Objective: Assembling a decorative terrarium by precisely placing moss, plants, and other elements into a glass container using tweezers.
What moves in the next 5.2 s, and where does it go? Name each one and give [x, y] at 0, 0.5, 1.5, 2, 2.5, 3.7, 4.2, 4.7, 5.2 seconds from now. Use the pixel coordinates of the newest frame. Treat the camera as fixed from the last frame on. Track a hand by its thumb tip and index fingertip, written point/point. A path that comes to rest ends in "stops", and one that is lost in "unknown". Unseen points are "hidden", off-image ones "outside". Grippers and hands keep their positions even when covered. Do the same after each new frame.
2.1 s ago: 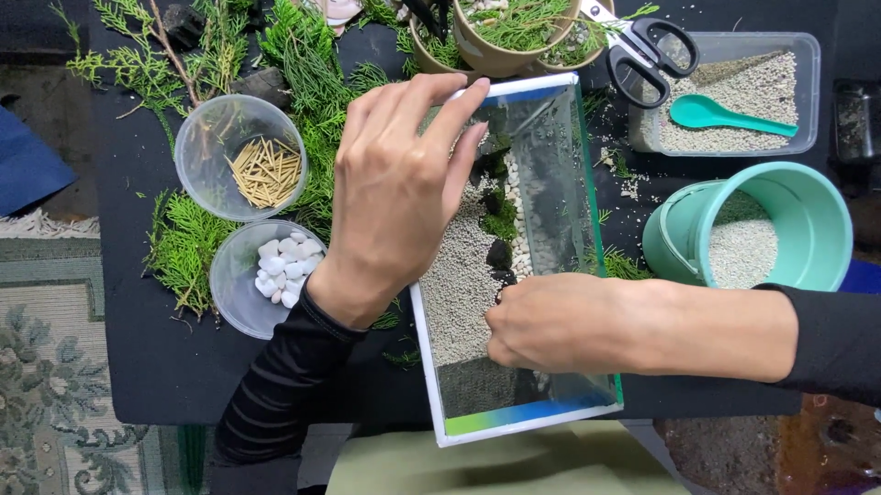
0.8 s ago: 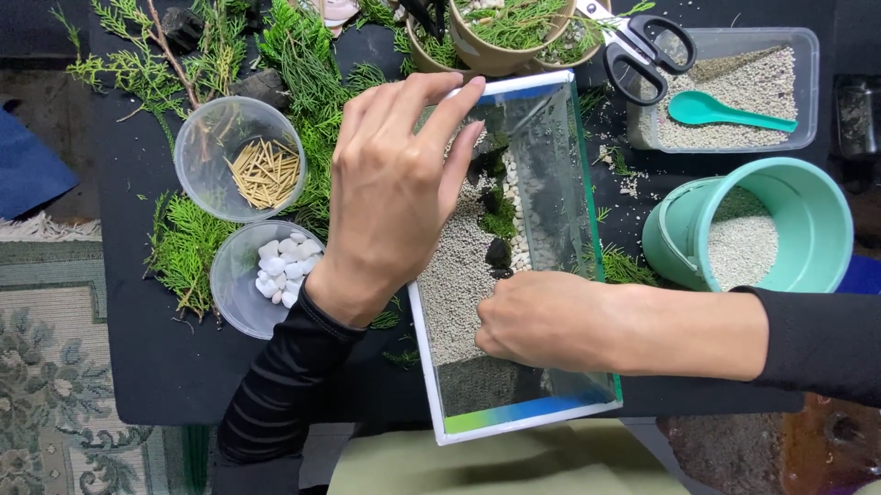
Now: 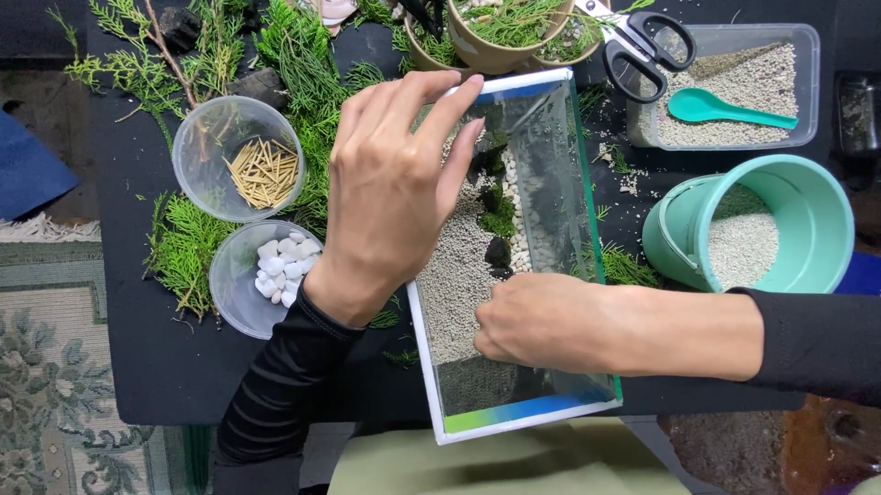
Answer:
right hand: [499, 336]/[518, 332] [507, 309]/[511, 319] [522, 306]/[516, 321] [508, 319]/[515, 325] stops

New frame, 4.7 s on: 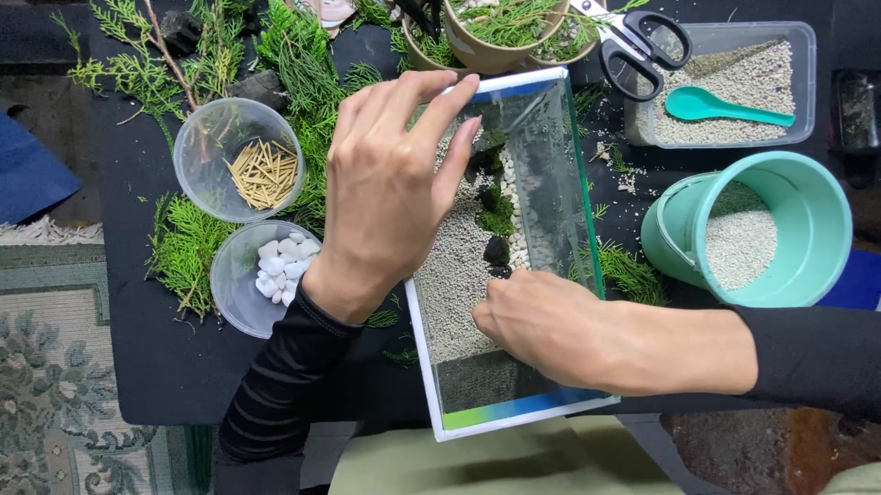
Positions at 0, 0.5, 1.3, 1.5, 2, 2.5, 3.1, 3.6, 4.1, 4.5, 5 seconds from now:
right hand: [511, 317]/[516, 330] [508, 313]/[517, 331] [506, 314]/[515, 324] [506, 315]/[514, 323] [515, 304]/[515, 319] [516, 301]/[520, 319] [513, 298]/[515, 317] [509, 299]/[517, 315] [512, 298]/[515, 317] [511, 307]/[517, 322] [508, 310]/[523, 327]

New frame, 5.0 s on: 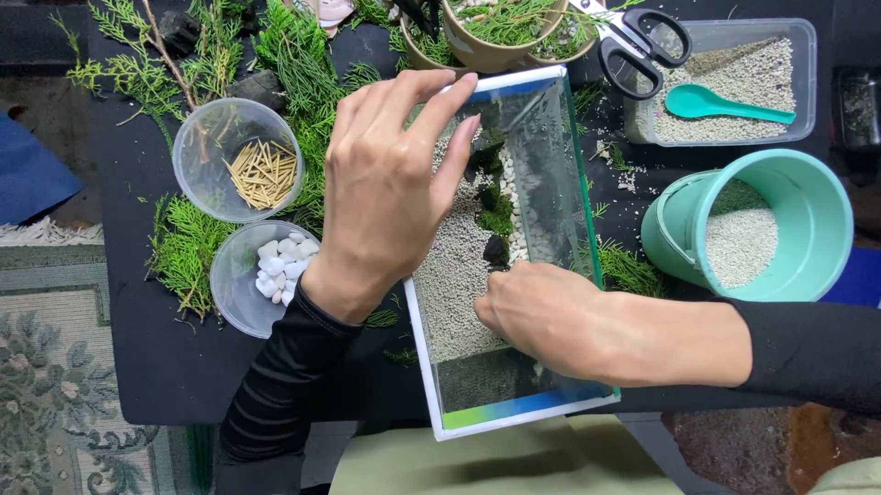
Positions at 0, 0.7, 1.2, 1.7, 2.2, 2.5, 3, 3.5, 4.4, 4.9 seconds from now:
curved metal tweezers: hidden [622, 240] [623, 303] [612, 282] [607, 272] [601, 259] stops
left hand: [473, 122]/[467, 78] [471, 122]/[465, 77] [468, 126]/[461, 81] [471, 127]/[462, 79] [471, 123]/[464, 77] [470, 118]/[459, 81] [344, 92]/[322, 58] [248, 161]/[234, 134] [256, 149]/[255, 163] [255, 147]/[260, 139]
right hand: [510, 308]/[525, 326] [582, 266]/[586, 242] [630, 309]/[623, 296] [614, 297]/[600, 292] [614, 296]/[595, 287] [607, 285]/[586, 261] [605, 274]/[583, 269] stops

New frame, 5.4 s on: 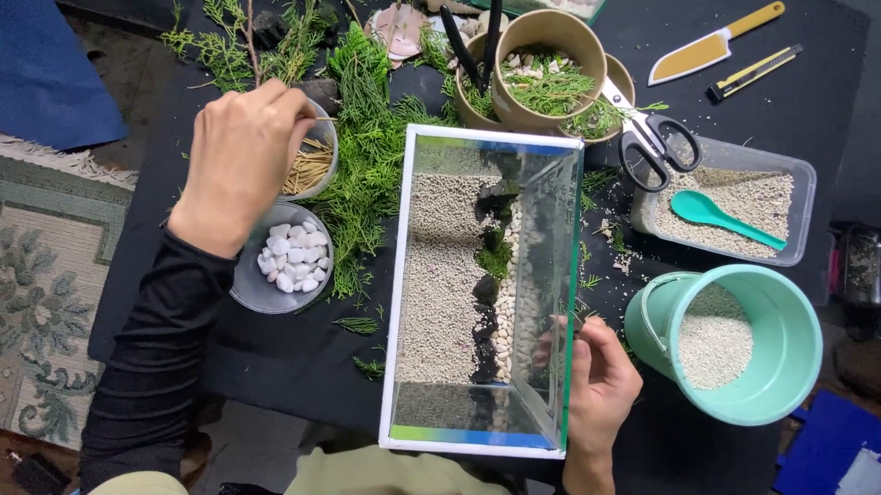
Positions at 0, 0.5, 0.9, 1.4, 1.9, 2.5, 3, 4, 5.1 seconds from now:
curved metal tweezers: [577, 320] [579, 321] [582, 317] [584, 316] [584, 316] [586, 316] [584, 315] [596, 318] [657, 227]
thin green cypress sprig: hidden hidden hidden hidden hidden hidden hidden [238, 26] [610, 211]
bushy clump of cypress foliage: [198, 192] [198, 192] [198, 192] [198, 192] [213, 188] [204, 120] [209, 91] [216, 69] [216, 69]
thin small twig: [318, 118] [306, 124] [273, 114] hidden hidden hidden hidden hidden hidden
left hand: [315, 126]/[302, 111] [300, 130]/[297, 117] [274, 127]/[271, 102] [208, 159]/[185, 125] [220, 178]/[206, 171] [198, 91]/[175, 79] [221, 99]/[187, 67] [239, 46]/[227, 5] [581, 206]/[605, 175]
right hand: [579, 337]/[564, 326] [580, 337]/[565, 328] [579, 333]/[562, 323] [579, 328]/[562, 321] [580, 329]/[562, 323] [582, 327]/[565, 322] [582, 327]/[563, 321] [593, 332]/[586, 312] [574, 241]/[605, 191]

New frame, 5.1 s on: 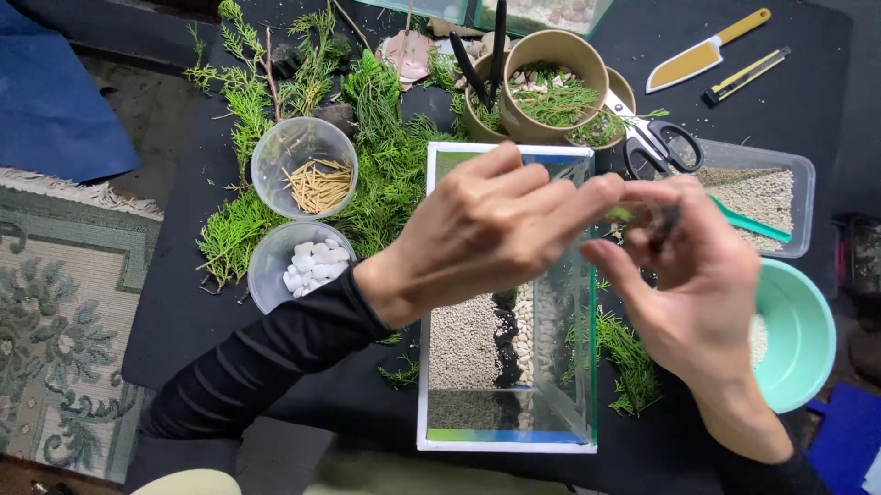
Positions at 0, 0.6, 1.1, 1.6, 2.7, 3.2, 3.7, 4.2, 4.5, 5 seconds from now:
curved metal tweezers: [663, 227] [711, 207] [695, 209] [671, 212] [636, 223] [617, 240] [596, 239] [588, 233] [620, 225] [564, 151]
thin green cypress sprig: [619, 214] [610, 194] [592, 205] [581, 205] [571, 178] [583, 181] [582, 176] [577, 175] [592, 169] [543, 91]
left hand: [592, 211]/[613, 182] [574, 235]/[580, 139] [541, 217]/[549, 190] [526, 210]/[538, 192] [518, 211]/[531, 186] [507, 203]/[532, 177] [509, 195]/[542, 158] [512, 198]/[539, 160] [526, 202]/[523, 139] [462, 238]/[430, 144]
right hand: [587, 244]/[612, 196] [636, 184]/[645, 195] [626, 192]/[632, 204] [614, 197]/[613, 208] [635, 245]/[625, 206] [619, 252]/[601, 228] [584, 253]/[582, 209] [571, 240]/[564, 208] [597, 227]/[595, 207] [551, 155]/[545, 138]

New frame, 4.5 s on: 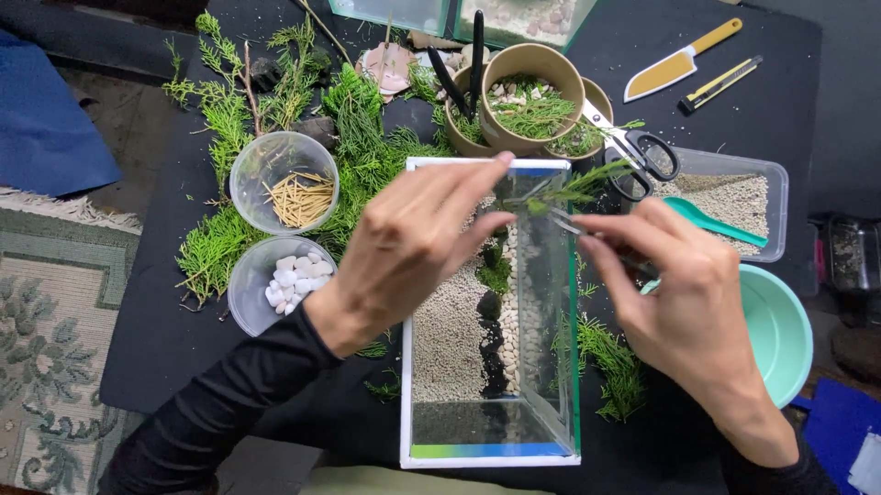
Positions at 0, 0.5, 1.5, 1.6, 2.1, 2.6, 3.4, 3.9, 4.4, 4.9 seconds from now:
glass terrarium tank with white rim: [490, 311] [490, 311] [506, 312] [508, 306] [499, 269] [498, 257] [490, 256] [490, 256] [490, 261] [478, 262]
curved metal tweezers: [600, 239] [544, 166] [629, 215] [640, 219] [663, 247] [659, 273] [536, 254] [531, 251] [447, 225] hidden
thin green cypress sprig: [571, 184] [521, 107] [622, 153] [638, 162] [665, 196] [647, 205] [508, 204] [506, 204] [442, 207] hidden
left hand: [507, 218]/[501, 157] [445, 255]/[410, 162] [447, 290]/[407, 322] [449, 278]/[406, 304] [455, 207]/[414, 222] [464, 194]/[457, 154] [449, 234]/[455, 216] [444, 231]/[452, 211] [411, 213]/[395, 184] [369, 224]/[361, 218]
right hand: [578, 242]/[575, 222] [531, 170]/[525, 153] [613, 208]/[612, 191] [627, 216]/[625, 200] [657, 246]/[654, 224] [633, 258]/[641, 244] [519, 262]/[515, 231] [525, 256]/[513, 228] [463, 242]/[462, 236] [423, 250]/[412, 234]

